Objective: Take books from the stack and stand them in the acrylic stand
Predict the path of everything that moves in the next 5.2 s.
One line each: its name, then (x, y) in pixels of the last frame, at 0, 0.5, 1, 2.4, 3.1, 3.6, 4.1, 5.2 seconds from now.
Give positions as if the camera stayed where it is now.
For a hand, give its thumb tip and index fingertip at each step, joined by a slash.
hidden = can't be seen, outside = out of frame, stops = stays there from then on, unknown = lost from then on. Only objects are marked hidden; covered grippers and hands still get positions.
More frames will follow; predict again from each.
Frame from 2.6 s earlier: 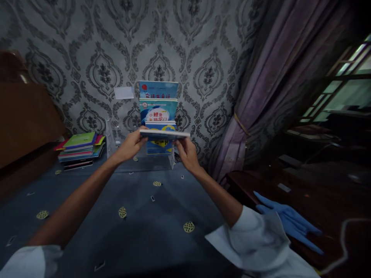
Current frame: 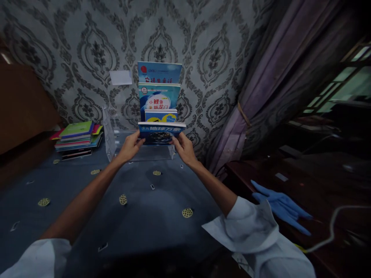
dark blue Earth book: (160, 134) (161, 142) (160, 141) (161, 141) (161, 141) (162, 143) stops
left hand: (145, 139)/(149, 135) (147, 143)/(147, 142) (147, 143)/(145, 138) (147, 144)/(146, 135) (148, 143)/(142, 133) (148, 145)/(143, 133) (149, 148)/(143, 135) (87, 130)/(84, 131)

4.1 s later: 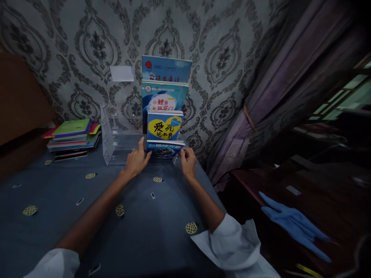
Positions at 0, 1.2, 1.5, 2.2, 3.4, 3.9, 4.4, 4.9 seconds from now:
green book with a girl on the cover: (72, 127) (72, 126) (71, 127) (70, 130) (71, 170) (77, 168) (78, 173) (82, 186)
left hand: (149, 152)/(143, 137) (82, 129)/(79, 130) unknown
right hand: (182, 149)/(179, 150) (170, 175)/(168, 174) (170, 175)/(168, 174) (169, 175)/(166, 175) (168, 176)/(164, 176) (168, 176)/(164, 176) (167, 178)/(162, 177) (166, 179)/(161, 178)

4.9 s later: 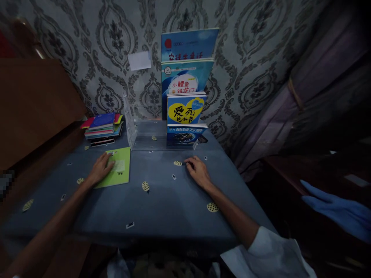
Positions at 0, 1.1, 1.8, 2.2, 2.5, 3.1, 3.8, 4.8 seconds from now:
green book with a girl on the cover: (114, 167) (115, 168) (118, 177) (137, 179) (153, 180) (176, 181) stops
left hand: (113, 163)/(112, 155) (118, 156)/(115, 151) (118, 163)/(119, 157) (135, 163)/(137, 157) (150, 164)/(152, 157) (166, 165)/(170, 158) (172, 169)/(176, 162) (186, 167)/(190, 161)
right hand: (187, 164)/(182, 163) (186, 165)/(181, 164) (186, 165)/(180, 164) (185, 166)/(180, 165) (186, 166)/(179, 164) (185, 167)/(180, 164) (193, 161)/(187, 158) (192, 159)/(186, 155)

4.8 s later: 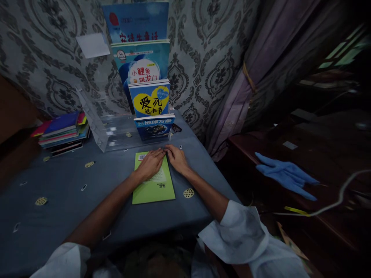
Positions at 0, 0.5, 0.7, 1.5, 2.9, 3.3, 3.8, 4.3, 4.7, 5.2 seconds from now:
left hand: (162, 159)/(166, 153) (160, 163)/(171, 158) (160, 167)/(171, 162) (159, 197)/(178, 198) (131, 187)/(140, 179) (125, 212)/(137, 204) (147, 211)/(159, 203) (162, 203)/(179, 198) (158, 194)/(174, 190) (129, 163)/(131, 156)
right hand: (167, 150)/(162, 147) (168, 150)/(162, 148) (168, 151)/(162, 148) (167, 152)/(161, 149) (158, 162)/(159, 153) (156, 162)/(158, 153) (156, 161)/(159, 153) (159, 161)/(159, 154) (155, 159)/(153, 151) (137, 165)/(131, 158)

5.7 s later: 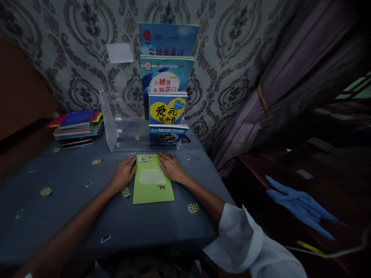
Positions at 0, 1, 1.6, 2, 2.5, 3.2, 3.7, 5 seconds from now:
green book with a girl on the cover: (153, 178) (156, 226) (149, 200) (151, 166) (151, 173) (151, 178) stops
left hand: (136, 165)/(138, 158) (129, 216)/(139, 196) (127, 196)/(136, 187) (133, 180)/(131, 186) (136, 179)/(135, 167) (137, 169)/(139, 162) (141, 166)/(143, 159) (160, 163)/(166, 157)
right hand: (159, 163)/(156, 155) (184, 260)/(161, 221) (170, 196)/(163, 192) (170, 175)/(163, 173) (165, 175)/(164, 176) (162, 172)/(159, 164) (161, 169)/(158, 161) (164, 167)/(159, 163)

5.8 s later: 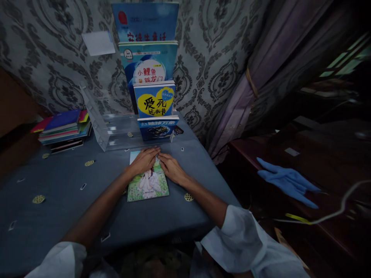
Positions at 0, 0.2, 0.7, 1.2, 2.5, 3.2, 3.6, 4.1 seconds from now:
left hand: (154, 157)/(161, 150) (155, 158)/(161, 151) (157, 160)/(162, 155) (158, 164)/(164, 158) (159, 176)/(166, 170) (160, 191)/(169, 182) (160, 203)/(170, 191) (160, 213)/(170, 196)
right hand: (160, 162)/(153, 157) (160, 162)/(154, 158) (160, 165)/(154, 162) (161, 170)/(154, 165) (163, 183)/(155, 177) (167, 200)/(158, 189) (170, 213)/(160, 201) (174, 209)/(163, 204)

